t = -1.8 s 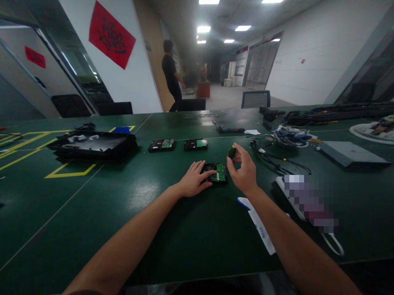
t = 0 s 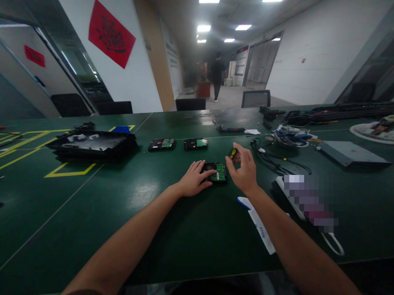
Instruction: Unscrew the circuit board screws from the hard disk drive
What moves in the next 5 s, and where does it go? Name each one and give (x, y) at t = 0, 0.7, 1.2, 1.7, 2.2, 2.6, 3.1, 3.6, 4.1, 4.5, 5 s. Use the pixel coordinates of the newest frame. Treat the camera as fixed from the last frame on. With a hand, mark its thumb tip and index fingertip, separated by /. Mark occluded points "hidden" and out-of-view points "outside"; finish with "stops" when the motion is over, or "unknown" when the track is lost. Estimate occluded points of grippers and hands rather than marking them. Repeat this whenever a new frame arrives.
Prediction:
yellow and black screwdriver: (233, 155) (234, 153) (232, 154) (231, 154) (232, 153) (232, 153) (230, 153) (228, 156) (226, 158) (225, 160) (228, 160)
right hand: (230, 158)/(234, 143) (231, 157)/(236, 143) (229, 158)/(234, 144) (228, 158)/(233, 143) (230, 158)/(234, 143) (230, 158)/(234, 142) (230, 148)/(227, 145) (227, 154)/(227, 157) (227, 155)/(224, 154) (227, 156)/(222, 154) (230, 156)/(228, 156)

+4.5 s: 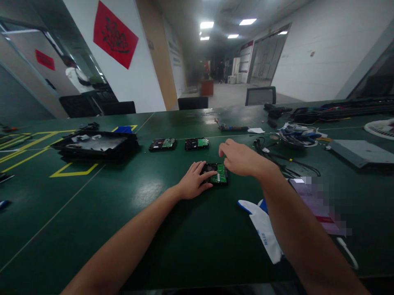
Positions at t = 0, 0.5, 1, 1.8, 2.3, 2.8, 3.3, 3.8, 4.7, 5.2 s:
yellow and black screwdriver: (225, 161) (228, 161) (229, 162) (229, 162) (231, 157) (231, 156) (232, 156) (233, 154) (229, 156) (227, 156)

